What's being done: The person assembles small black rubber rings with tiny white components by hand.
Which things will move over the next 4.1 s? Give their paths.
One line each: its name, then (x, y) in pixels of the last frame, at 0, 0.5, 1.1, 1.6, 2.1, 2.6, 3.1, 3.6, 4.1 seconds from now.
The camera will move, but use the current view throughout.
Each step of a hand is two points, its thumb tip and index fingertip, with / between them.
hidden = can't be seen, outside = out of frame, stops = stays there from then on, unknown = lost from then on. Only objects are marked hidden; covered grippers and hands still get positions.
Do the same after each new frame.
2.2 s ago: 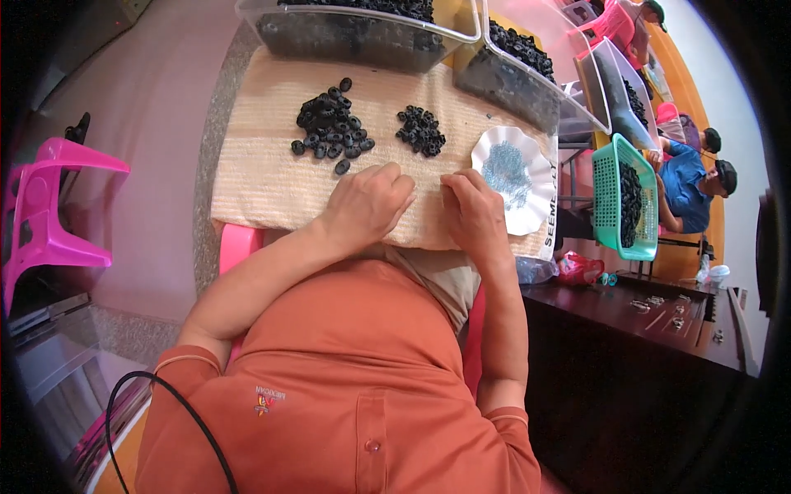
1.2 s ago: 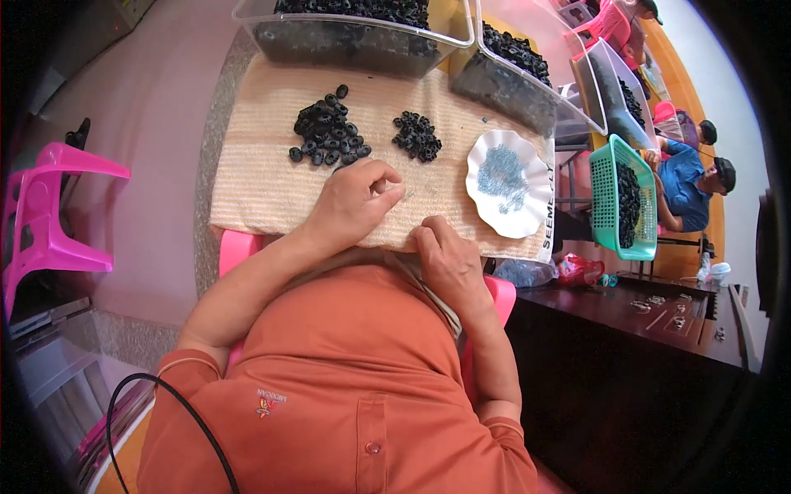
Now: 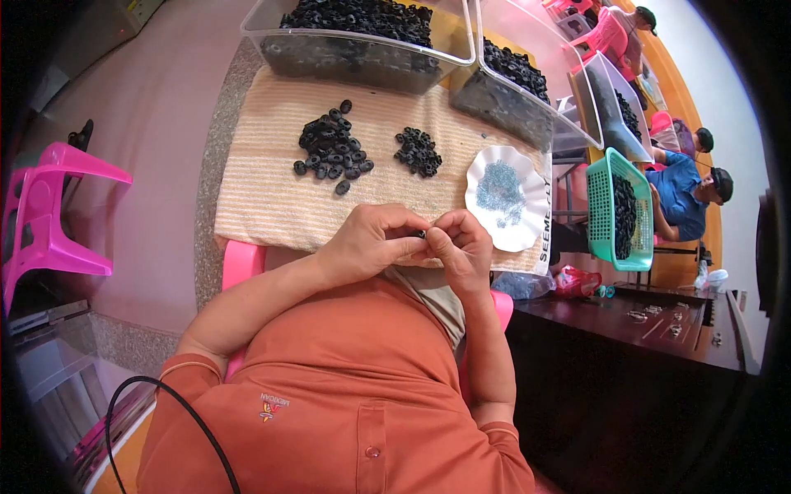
left hand: (423, 244)/(431, 233) (416, 239)/(419, 231) (415, 247)/(415, 238) stops
right hand: (431, 229)/(435, 227) (428, 237)/(423, 228) (424, 238)/(422, 238) (493, 225)/(499, 218) (499, 224)/(502, 221) (497, 221)/(501, 219) (505, 224)/(499, 213) (498, 223)/(500, 220) (505, 219)/(504, 214)

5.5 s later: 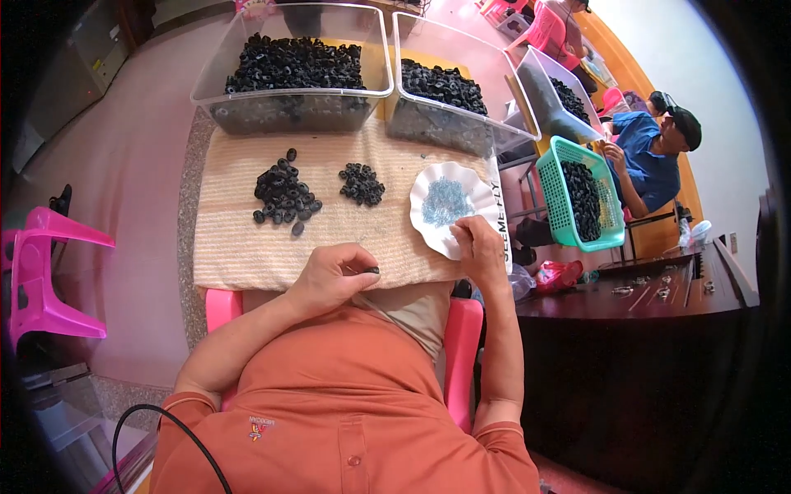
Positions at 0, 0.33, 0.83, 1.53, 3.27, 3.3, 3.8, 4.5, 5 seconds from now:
black oval rubber ring: (373, 270) (373, 269) (372, 268) (369, 265) (368, 260) (368, 259) (349, 233) (341, 220) (343, 224)
left hand: (373, 278)/(373, 269) (373, 277)/(373, 268) (371, 275)/(372, 267) (370, 273)/(369, 264) (369, 267)/(370, 251) (369, 267)/(370, 251) (353, 243)/(351, 229) (345, 230)/(340, 217) (348, 232)/(344, 219)
right hand: (456, 227)/(461, 225) (458, 227)/(462, 225) (460, 228)/(462, 222) (452, 228)/(453, 218) (449, 231)/(451, 225) (449, 230)/(451, 225) (439, 227)/(441, 218) (386, 238)/(386, 237) (383, 211)/(380, 199)

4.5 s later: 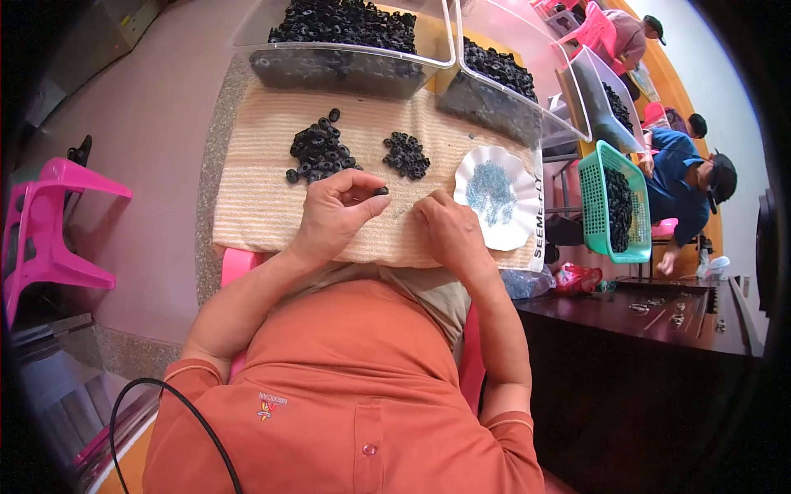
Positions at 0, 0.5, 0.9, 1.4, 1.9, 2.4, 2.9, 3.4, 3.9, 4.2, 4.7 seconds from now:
black oval rubber ring: (381, 190) (382, 194) (385, 197) (388, 200) (394, 211) (392, 215) (396, 225) (397, 228) (395, 222) stops
small black ring insert: hidden hidden (415, 171) (413, 188) (401, 210) (398, 215) (398, 225) (400, 228) (398, 222) stops
left hand: (384, 201)/(380, 187) (386, 204)/(384, 189) (389, 206)/(387, 193) (392, 210)/(391, 196) (394, 219)/(397, 208) (391, 220)/(394, 210) (394, 230)/(394, 222) (394, 233)/(391, 223) (392, 229)/(387, 222) (392, 224)/(390, 212) (393, 226)/(385, 215)
right hand: (423, 215)/(423, 214) (424, 187)/(422, 174) (421, 182)/(422, 172) (417, 193)/(418, 184) (404, 214)/(406, 206) (403, 217)/(405, 209) (403, 227)/(405, 221) (405, 231)/(406, 226) (401, 227)/(399, 221) (401, 225)/(402, 213) (391, 231)/(401, 209)

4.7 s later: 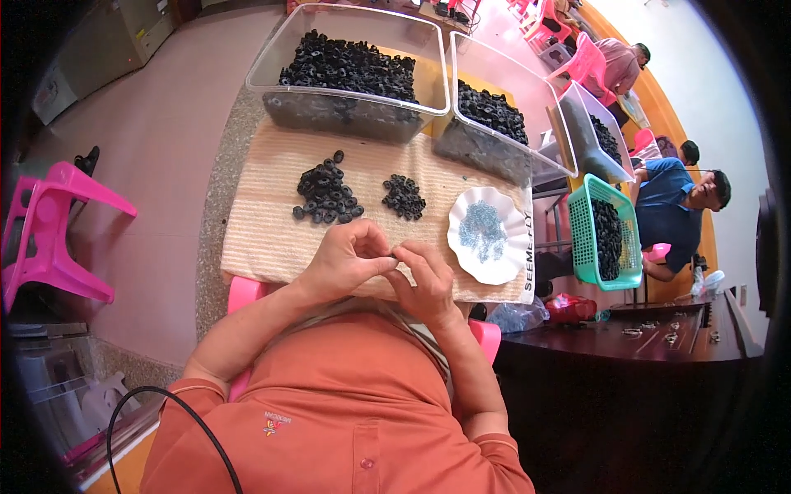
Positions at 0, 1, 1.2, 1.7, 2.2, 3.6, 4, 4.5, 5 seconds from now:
black oval rubber ring: (393, 257) (444, 195) (504, 106) hidden hidden hidden hidden hidden hidden
black oval rubber ring: hidden hidden hidden hidden hidden (372, 247) (375, 244) (386, 242) (392, 251)
left hand: (391, 263)/(383, 252) (440, 202)/(442, 191) (503, 112)/(507, 99) (409, 152)/(415, 146) (355, 196)/(359, 186) (372, 251)/(380, 243) (378, 252)/(380, 242) (386, 245)/(387, 235) (385, 249)/(387, 239)
right hand: (389, 267)/(399, 248) (407, 271)/(418, 261) (409, 272)/(417, 264) (414, 266)/(419, 259) (400, 273)/(404, 264) (418, 254)/(414, 246) (420, 255)/(416, 243) (415, 256)/(413, 246) (401, 267)/(400, 256)

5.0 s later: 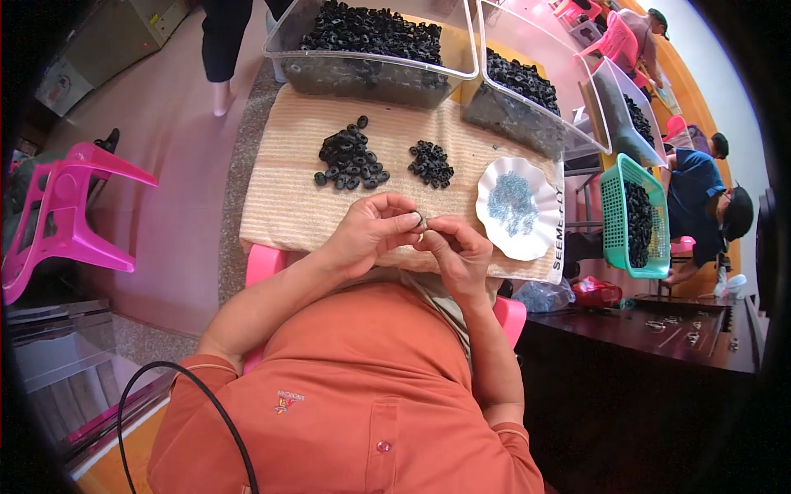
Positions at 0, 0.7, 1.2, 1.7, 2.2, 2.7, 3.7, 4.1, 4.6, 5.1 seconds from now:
black oval rubber ring: (418, 219) (416, 223) (417, 227) (415, 233) (403, 214) (398, 211) (403, 214) (406, 219) stops
small black ring insert: hidden hidden hidden hidden hidden (436, 185) (414, 210) (415, 214) stops
left hand: (410, 216)/(412, 206) (409, 222)/(410, 211) (410, 228)/(412, 220) (413, 237)/(414, 228) (406, 220)/(409, 212) (403, 217)/(403, 210) (406, 222)/(406, 212) (407, 224)/(408, 217) stops
right hand: (426, 236)/(425, 224) (422, 237)/(424, 229) (417, 242)/(422, 229) (433, 241)/(430, 229) (443, 225)/(438, 210) (443, 196)/(440, 184) (427, 207)/(422, 200) (416, 226)/(412, 220) stops

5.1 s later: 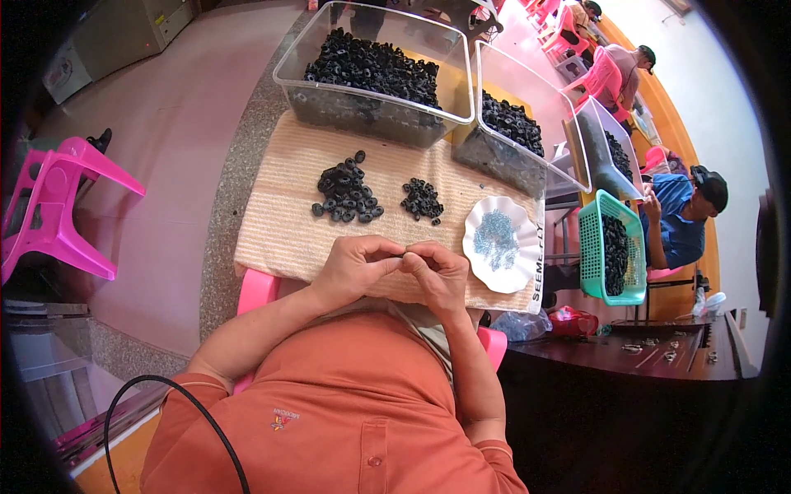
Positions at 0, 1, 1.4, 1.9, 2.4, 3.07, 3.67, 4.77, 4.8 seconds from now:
black oval rubber ring: (402, 254) (404, 255) (404, 257) (400, 263) (401, 271) (401, 267) (404, 263) (402, 255) (402, 255)
left hand: (398, 263)/(403, 252) (395, 265)/(399, 254) (395, 266)/(398, 255) (397, 268)/(400, 257) (399, 276)/(399, 267) (398, 272)/(400, 264) (397, 271)/(401, 261) (399, 264)/(398, 248) (399, 263)/(398, 248)

